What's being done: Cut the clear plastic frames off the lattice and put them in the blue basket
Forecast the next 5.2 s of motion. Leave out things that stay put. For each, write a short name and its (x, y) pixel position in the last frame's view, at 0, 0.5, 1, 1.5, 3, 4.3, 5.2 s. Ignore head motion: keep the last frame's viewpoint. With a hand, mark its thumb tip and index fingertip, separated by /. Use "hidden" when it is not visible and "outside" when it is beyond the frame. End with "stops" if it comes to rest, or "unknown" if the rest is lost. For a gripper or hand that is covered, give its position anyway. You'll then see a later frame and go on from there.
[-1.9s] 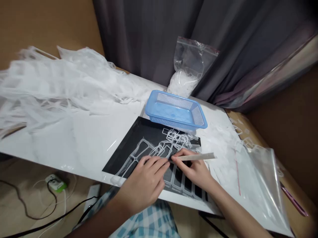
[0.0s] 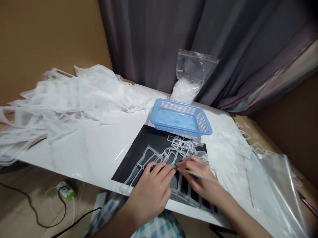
long metal tweezers: (198, 175) (200, 168) (202, 170) (200, 170) (242, 161) (197, 194) (198, 200)
small clear plastic frame: hidden hidden hidden (172, 158) (200, 145) hidden hidden
left hand: (168, 182)/(177, 172) (168, 181)/(178, 173) (168, 181)/(178, 172) (168, 182)/(178, 172) (170, 180)/(179, 172) (162, 195)/(169, 193) (158, 195)/(165, 192)
right hand: (182, 169)/(178, 170) (179, 167)/(178, 170) (183, 168)/(184, 174) (181, 168)/(180, 171) (211, 147)/(209, 144) (175, 192)/(176, 198) (173, 195)/(169, 192)

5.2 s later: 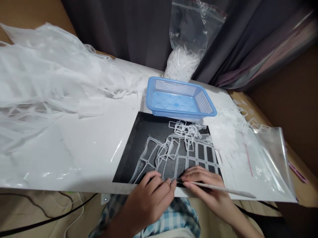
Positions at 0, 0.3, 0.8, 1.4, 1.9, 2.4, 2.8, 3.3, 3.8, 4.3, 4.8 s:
long metal tweezers: (215, 188) (215, 191) (219, 187) (234, 207) (258, 160) (224, 161) (220, 165) (214, 192) (219, 184) (224, 162) (218, 165)
small clear plastic frame: (181, 167) (181, 167) (181, 167) (186, 166) (210, 138) hidden hidden hidden hidden hidden hidden
left hand: (171, 191)/(176, 183) (170, 190)/(177, 184) (171, 186)/(181, 183) (169, 185)/(182, 181) (168, 187)/(178, 182) (198, 196)/(197, 173) (199, 196)/(193, 165) stops
right hand: (186, 186)/(182, 185) (186, 185)/(181, 184) (190, 184)/(186, 181) (201, 164)/(195, 158) (221, 141)/(218, 140) (198, 158)/(194, 158) (197, 158)/(193, 158) (196, 164)/(189, 158) (198, 159)/(192, 156) (197, 154)/(193, 159) (194, 156)/(191, 160)

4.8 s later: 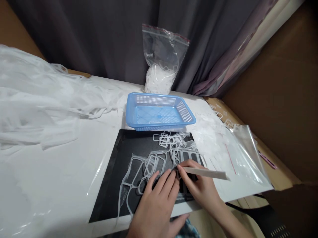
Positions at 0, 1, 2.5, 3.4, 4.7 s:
long metal tweezers: (203, 173) (206, 181) (257, 147) (222, 188) (218, 214)
small clear plastic frame: hidden (175, 160) (202, 134) hidden hidden
left hand: (192, 211)/(182, 179) (190, 212)/(181, 180) (192, 213)/(181, 179) (176, 215)/(184, 203) (168, 209)/(174, 201)
right hand: (180, 168)/(178, 173) (185, 175)/(181, 177) (219, 130)/(216, 126) (193, 194)/(189, 194) (186, 202)/(181, 206)

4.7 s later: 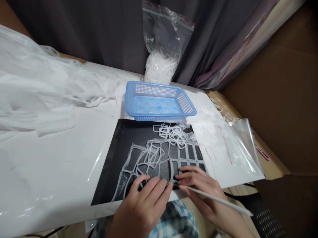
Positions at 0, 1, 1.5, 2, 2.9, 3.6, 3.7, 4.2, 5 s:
long metal tweezers: (215, 198) (226, 203) (223, 150) (212, 158) (214, 160) (213, 178) (212, 178) (209, 155) (212, 160)
small clear plastic frame: (174, 171) (179, 167) (186, 140) hidden hidden hidden hidden hidden hidden
left hand: (168, 194)/(172, 187) (167, 196)/(174, 187) (162, 197)/(162, 202) (192, 199)/(184, 168) (197, 186)/(185, 163) (190, 179)/(185, 165) (190, 179)/(184, 165) (191, 182)/(184, 165) (192, 182)/(185, 165)
right hand: (184, 187)/(180, 191) (191, 166)/(185, 161) (196, 144)/(193, 144) (188, 159)/(186, 161) (191, 161)/(188, 161) (189, 164)/(180, 161) (188, 163)/(180, 160) (187, 159)/(184, 159) (190, 162)/(187, 163)

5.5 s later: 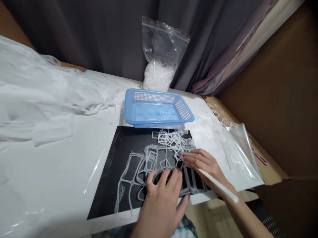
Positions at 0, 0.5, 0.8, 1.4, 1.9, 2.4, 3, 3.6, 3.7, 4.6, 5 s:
long metal tweezers: (214, 180) (242, 155) (266, 157) (223, 152) (220, 151) (215, 164) (219, 170) (223, 191) (220, 198) (215, 169) (219, 168)
small clear plastic frame: (180, 157) (195, 137) (215, 118) (189, 143) hidden hidden hidden hidden hidden hidden hidden
left hand: (190, 191)/(184, 173) (190, 191)/(183, 173) (191, 191)/(183, 172) (192, 191)/(183, 173) (194, 195)/(190, 172) (196, 196)/(191, 171) (196, 195)/(190, 172) (199, 191)/(190, 172) stops
right hand: (188, 164)/(181, 161) (208, 134)/(205, 129) (225, 130)/(226, 126) (197, 150)/(193, 149) (194, 152)/(192, 154) (194, 164)/(192, 167) (196, 169)/(192, 168) (193, 175)/(186, 169) (192, 176)/(185, 169) (192, 169)/(189, 169) (197, 170)/(195, 171)

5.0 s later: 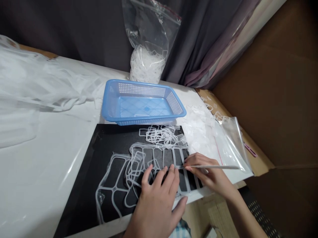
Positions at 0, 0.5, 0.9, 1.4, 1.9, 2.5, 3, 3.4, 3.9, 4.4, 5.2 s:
long metal tweezers: (211, 167) (208, 168) (207, 166) (205, 180) (228, 133) (217, 152) (209, 197) (205, 202) (209, 200) (206, 210) (246, 150)
clear plastic lattice: (149, 172) (149, 172) (149, 172) (149, 172) (155, 181) (152, 221) stops
small clear plastic frame: hidden (177, 158) (177, 158) (177, 158) (191, 129) (179, 144) hidden hidden hidden hidden hidden
small clear plastic frame: hidden hidden hidden hidden hidden hidden hidden hidden hidden (174, 198) (209, 142)
left hand: (190, 193)/(181, 170) (189, 194)/(182, 171) (190, 199)/(182, 173) (189, 202)/(182, 179) (188, 202)/(183, 181) outside/(181, 220) (161, 237)/(175, 216) (159, 226)/(170, 208) (161, 220)/(171, 208) (163, 214)/(175, 207) (159, 219)/(174, 210)
right hand: (188, 169)/(186, 171) (187, 169)/(181, 169) (186, 171)/(182, 170) (189, 179)/(180, 176) (213, 129)/(205, 124) (195, 161)/(188, 155) (182, 211)/(177, 207) (179, 212)/(174, 210) (185, 208)/(181, 209) (184, 212)/(176, 211) (224, 146)/(212, 137)

